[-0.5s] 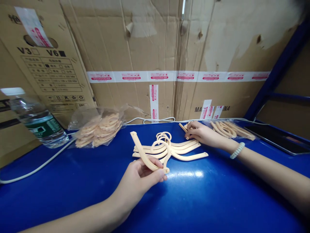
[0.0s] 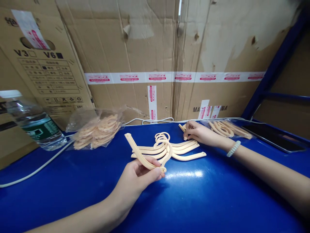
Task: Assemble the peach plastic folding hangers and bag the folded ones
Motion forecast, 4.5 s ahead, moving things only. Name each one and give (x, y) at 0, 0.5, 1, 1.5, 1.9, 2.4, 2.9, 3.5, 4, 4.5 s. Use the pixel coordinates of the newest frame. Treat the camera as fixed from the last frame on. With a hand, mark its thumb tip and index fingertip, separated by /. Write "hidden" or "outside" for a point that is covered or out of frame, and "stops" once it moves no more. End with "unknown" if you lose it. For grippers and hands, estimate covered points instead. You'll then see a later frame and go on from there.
peach hanger body with hook: (144, 162) (144, 159) (145, 159) (147, 161) (146, 162) (137, 153) (148, 174) (146, 153) (147, 142) (147, 142)
peach plastic hanger arm: (184, 130) (173, 139) (175, 144) (179, 153) (177, 156) (184, 152) (182, 173) (175, 148) (176, 140) (176, 140)
stack of assembled peach hangers: (167, 148) (167, 148) (167, 148) (167, 148) (167, 148) (167, 148) (167, 148) (162, 139) (161, 132) (161, 132)
left hand: (164, 169)/(160, 166) (165, 169)/(158, 164) (167, 172)/(159, 165) (169, 177)/(162, 169) (166, 178)/(161, 170) (151, 154)/(147, 153) (143, 157)/(143, 157) (163, 177)/(164, 159) (164, 172)/(161, 178) (166, 182)/(160, 194)
right hand: (187, 134)/(185, 138) (185, 136)/(177, 137) (171, 163)/(173, 151) (170, 171)/(168, 172) (168, 177)/(172, 172) (181, 157)/(183, 153) (194, 172)/(197, 165) (184, 148)/(186, 146) (173, 169)/(173, 160) (174, 186)/(174, 196)

